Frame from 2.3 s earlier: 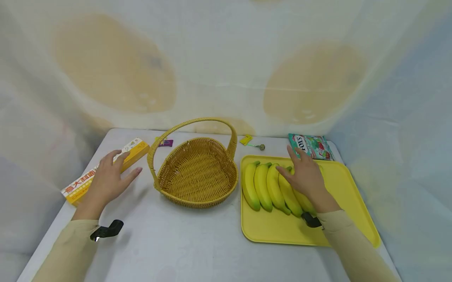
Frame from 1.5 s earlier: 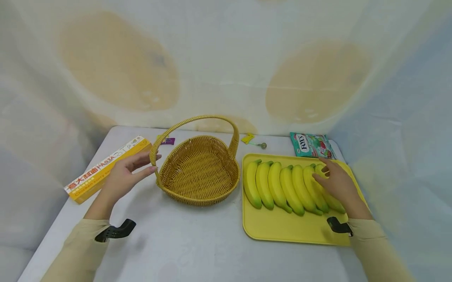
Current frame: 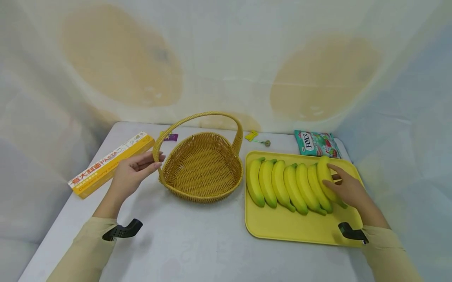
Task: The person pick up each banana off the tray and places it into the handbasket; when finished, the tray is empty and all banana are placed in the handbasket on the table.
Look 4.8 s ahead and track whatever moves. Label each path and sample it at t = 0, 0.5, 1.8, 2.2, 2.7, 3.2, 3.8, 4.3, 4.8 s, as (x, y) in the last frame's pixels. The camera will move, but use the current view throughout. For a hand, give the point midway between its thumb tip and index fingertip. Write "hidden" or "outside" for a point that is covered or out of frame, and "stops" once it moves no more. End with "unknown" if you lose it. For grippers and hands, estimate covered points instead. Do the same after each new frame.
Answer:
yellow banana: (327, 181) (302, 179) (231, 165) (209, 163) (194, 177) (186, 179) stops
right hand: (325, 172) (302, 172) (229, 158) (206, 155) (189, 167) (184, 172) (186, 174) (189, 174) (212, 173)

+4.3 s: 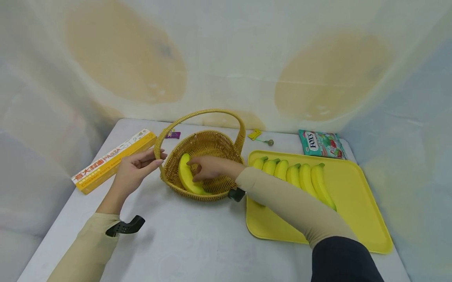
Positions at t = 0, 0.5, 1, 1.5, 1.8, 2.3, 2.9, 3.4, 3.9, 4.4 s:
yellow banana: (320, 186) (320, 186) (320, 186) (320, 186) (320, 186) (322, 189) (311, 184) (291, 181) (264, 177) (238, 170)
right hand: (191, 173) (213, 172) (256, 171) (304, 171) (317, 178) (319, 180) (311, 173) (291, 173) (265, 172) (236, 163)

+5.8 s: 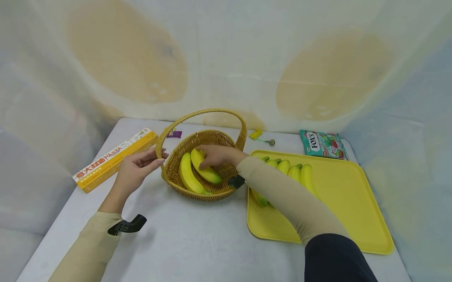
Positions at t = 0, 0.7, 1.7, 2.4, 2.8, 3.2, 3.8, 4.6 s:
yellow banana: (308, 179) (308, 179) (308, 179) (308, 179) (312, 190) (311, 186) (285, 181) (240, 168)
right hand: (199, 158) (198, 163) (237, 167) (302, 176) (307, 183) (306, 178) (283, 174) (236, 162)

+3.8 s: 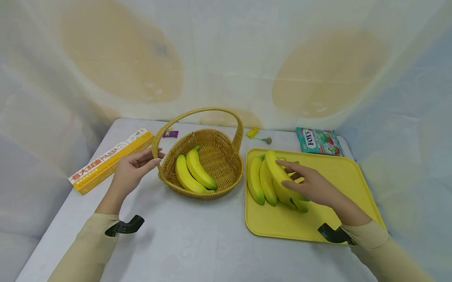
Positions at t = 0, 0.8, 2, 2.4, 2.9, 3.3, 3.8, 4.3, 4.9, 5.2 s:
yellow banana: (279, 177) (235, 165) (209, 162) stops
yellow banana: (300, 204) (300, 204) (300, 204) (300, 204) (300, 204) (300, 204) (300, 204) (293, 187) (293, 181) (286, 175)
right hand: (280, 172) (233, 160) (203, 154) (204, 157) (207, 156) (217, 153) (261, 160) (291, 174) (292, 171) (285, 168)

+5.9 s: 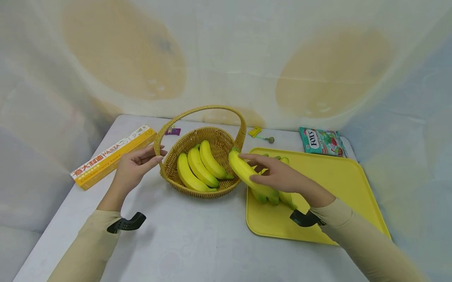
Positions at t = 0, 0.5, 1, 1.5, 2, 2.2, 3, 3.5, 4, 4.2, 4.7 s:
yellow banana: (248, 174) (213, 166) (192, 173) (186, 176) stops
yellow banana: (286, 198) (286, 198) (286, 198) (286, 198) (286, 198) (286, 198) (286, 198) (284, 181) (279, 176) (269, 173) (232, 163)
right hand: (244, 167) (208, 157) (185, 165) (180, 169) (182, 168) (191, 167) (270, 169) (282, 176) (277, 174) (267, 174) (232, 162)

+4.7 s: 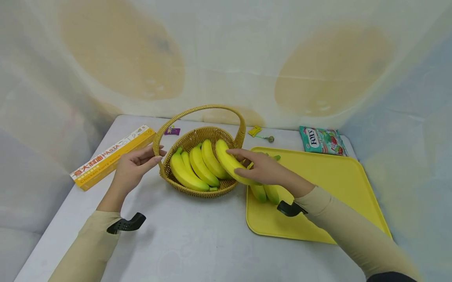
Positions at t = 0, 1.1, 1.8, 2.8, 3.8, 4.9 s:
yellow banana: (231, 163) (195, 165) stops
yellow banana: (272, 193) (272, 193) (272, 193) (269, 178) (273, 175) (208, 160)
right hand: (231, 162) (191, 161) (198, 159) (270, 172) (275, 171) (207, 151)

